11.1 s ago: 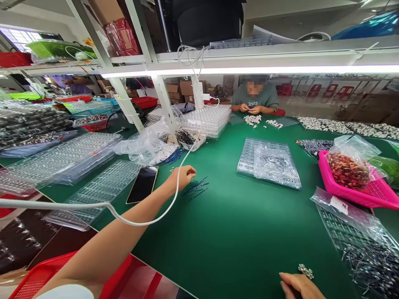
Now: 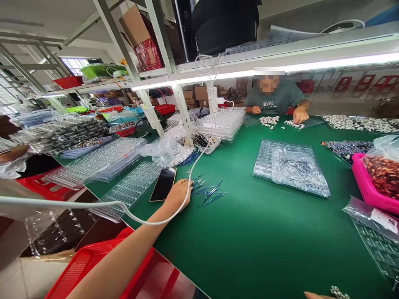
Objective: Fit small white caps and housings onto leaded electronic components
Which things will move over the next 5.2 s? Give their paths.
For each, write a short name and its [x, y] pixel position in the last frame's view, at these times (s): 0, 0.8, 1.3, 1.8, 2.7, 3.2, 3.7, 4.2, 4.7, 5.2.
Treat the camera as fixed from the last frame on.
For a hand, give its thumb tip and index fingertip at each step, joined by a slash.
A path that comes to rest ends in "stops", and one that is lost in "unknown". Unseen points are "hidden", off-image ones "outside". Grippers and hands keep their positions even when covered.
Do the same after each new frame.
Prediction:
bunch of thin blue strips: [206, 190] [216, 192] [213, 172] [210, 176] stops
clear zip bag with white label: [377, 220] [377, 220] [377, 220] [377, 220] [383, 221] [346, 234] [294, 233] [297, 233] [301, 241] [300, 250]
left hand: [195, 188]/[196, 182] [214, 198]/[214, 190] [214, 178]/[213, 180] unknown

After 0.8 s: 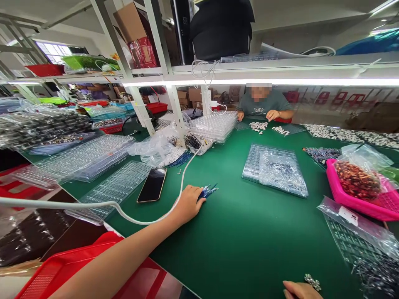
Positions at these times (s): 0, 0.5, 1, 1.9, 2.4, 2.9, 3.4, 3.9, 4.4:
bunch of thin blue strips: [206, 193] [204, 173] [201, 177] stops
clear zip bag with white label: [354, 222] [354, 222] [354, 222] [347, 217] [317, 226] [276, 228] [280, 229] [282, 236] [280, 244]
left hand: [204, 199]/[204, 191] [205, 179]/[203, 181] unknown

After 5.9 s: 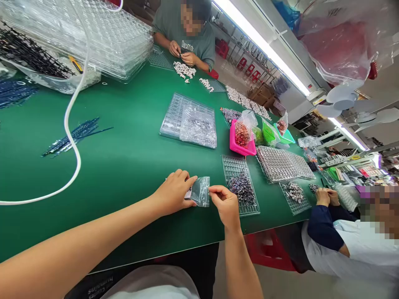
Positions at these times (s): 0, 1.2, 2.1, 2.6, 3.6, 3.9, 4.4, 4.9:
clear zip bag with white label: [199, 192] [199, 180] [198, 179] [199, 181] [200, 194] [200, 191] [201, 185] [199, 179]
left hand: [194, 202]/[197, 179] [198, 189]/[198, 168] [197, 189]/[197, 168] [195, 190]/[197, 171] [192, 200]/[199, 182] [193, 198]/[200, 181] [196, 195]/[202, 176] [196, 187]/[198, 168]
right hand: [211, 193]/[209, 190] [224, 200]/[218, 189] [211, 208]/[217, 196] [212, 201]/[209, 200] [209, 195]/[207, 196] [208, 192]/[204, 191] [222, 191]/[220, 185] [217, 202]/[216, 200]

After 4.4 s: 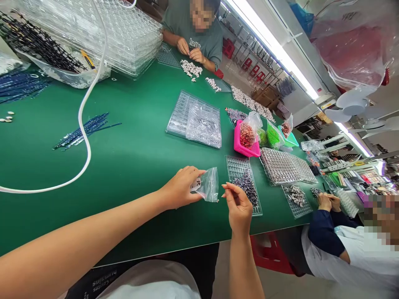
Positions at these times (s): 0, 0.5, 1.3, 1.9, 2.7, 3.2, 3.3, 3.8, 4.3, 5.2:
left hand: [201, 194]/[207, 175] [202, 186]/[204, 167] [202, 189]/[204, 170] [203, 189]/[204, 170] [203, 188]/[203, 169] [203, 188]/[204, 169] [202, 188]/[204, 169] [199, 189]/[206, 172] [200, 191]/[209, 175] [206, 195]/[208, 167]
right hand: [227, 191]/[225, 185] [221, 202]/[220, 200] [221, 199]/[217, 203] [221, 200]/[218, 203] [219, 200]/[216, 202] [217, 197]/[212, 199] [217, 197]/[211, 199] [224, 189]/[223, 188] [218, 188]/[216, 188] [215, 191]/[215, 186]

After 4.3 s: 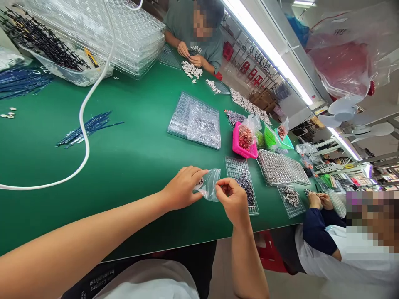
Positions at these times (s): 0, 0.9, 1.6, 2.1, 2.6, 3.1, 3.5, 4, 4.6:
clear zip bag with white label: [208, 184] [206, 179] [224, 189] [200, 217] [212, 200] [218, 176] [237, 153] [232, 138] [233, 139]
left hand: [201, 190]/[209, 174] [207, 193]/[209, 167] [208, 197]/[207, 190] [215, 197]/[209, 200] [212, 197]/[209, 196] [210, 191]/[208, 187] [207, 186]/[203, 184] [207, 186]/[204, 184] [207, 188]/[206, 186]
right hand: [218, 187]/[216, 187] [215, 190]/[215, 185] [249, 189]/[245, 187] [226, 211]/[222, 211] [230, 188]/[227, 192] [241, 170]/[236, 172] [253, 148]/[250, 153] [243, 136]/[247, 134] [239, 137]/[243, 136]

